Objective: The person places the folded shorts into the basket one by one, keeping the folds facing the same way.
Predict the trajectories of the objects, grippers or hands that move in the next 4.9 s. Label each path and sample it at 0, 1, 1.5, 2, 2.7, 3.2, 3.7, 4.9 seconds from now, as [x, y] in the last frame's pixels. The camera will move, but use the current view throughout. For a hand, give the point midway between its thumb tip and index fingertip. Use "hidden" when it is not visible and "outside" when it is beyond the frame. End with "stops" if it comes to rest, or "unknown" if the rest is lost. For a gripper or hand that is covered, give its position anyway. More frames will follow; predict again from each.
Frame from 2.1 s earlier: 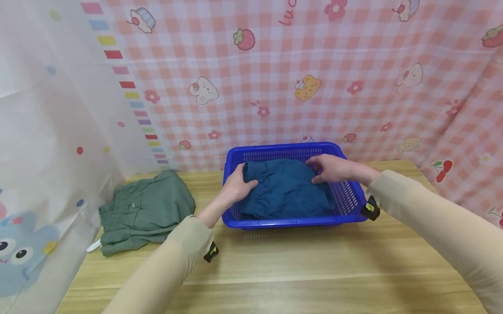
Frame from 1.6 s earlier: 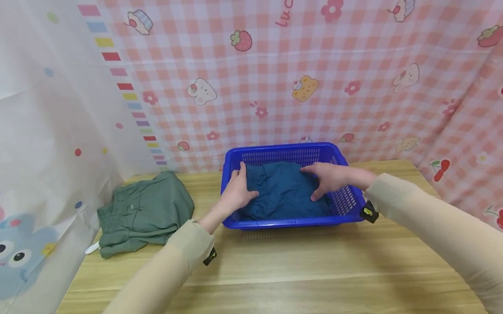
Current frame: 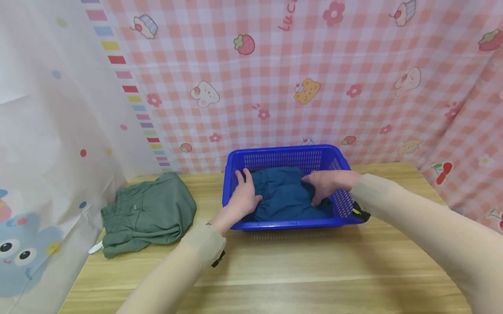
left hand: [253, 180] [238, 187] [220, 197] [196, 199] unknown
right hand: [303, 190] [275, 190] [262, 202] unknown

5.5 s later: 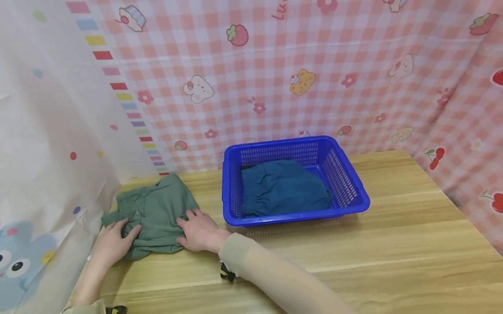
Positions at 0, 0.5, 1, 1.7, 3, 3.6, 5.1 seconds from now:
folded olive green shorts: [152, 219] [155, 230] [155, 231] [165, 239] [188, 263] [202, 275] [264, 281]
left hand: [136, 218] [133, 222] [120, 221] [140, 231] [163, 246] [179, 254] [234, 256]
right hand: [179, 225] [185, 226] [189, 208] [196, 222] [213, 244] [226, 257] [280, 252]

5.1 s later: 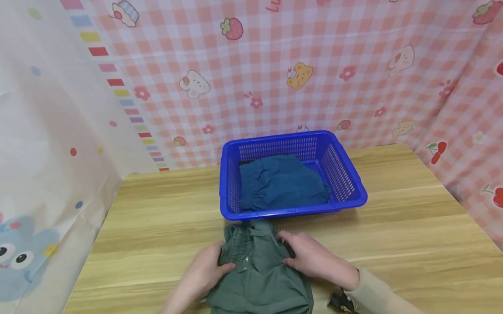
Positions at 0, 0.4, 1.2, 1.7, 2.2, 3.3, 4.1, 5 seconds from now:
folded olive green shorts: [260, 275] [269, 273] [264, 270] [264, 257] [268, 228] [276, 178] [282, 152] [284, 172]
left hand: [232, 251] [242, 249] [231, 256] [223, 242] [222, 217] [231, 174] [238, 150] [249, 164]
right hand: [277, 247] [289, 247] [291, 256] [297, 235] [310, 205] [317, 156] [316, 127] [305, 148]

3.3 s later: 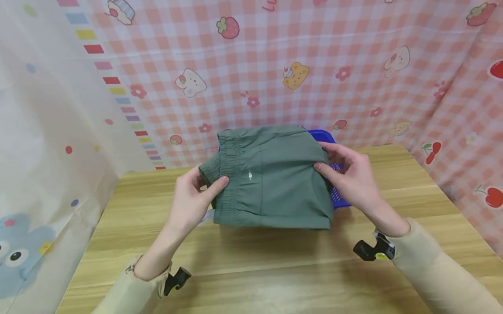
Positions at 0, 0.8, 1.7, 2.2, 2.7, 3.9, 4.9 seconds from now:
folded olive green shorts: [271, 177] [277, 151] [280, 171] [279, 173] [278, 174] stops
left hand: [227, 173] [234, 149] [245, 163] [242, 167] [241, 158] [254, 179] [257, 179]
right hand: [312, 156] [311, 127] [301, 148] [298, 149] [295, 151] [301, 177] [302, 185]

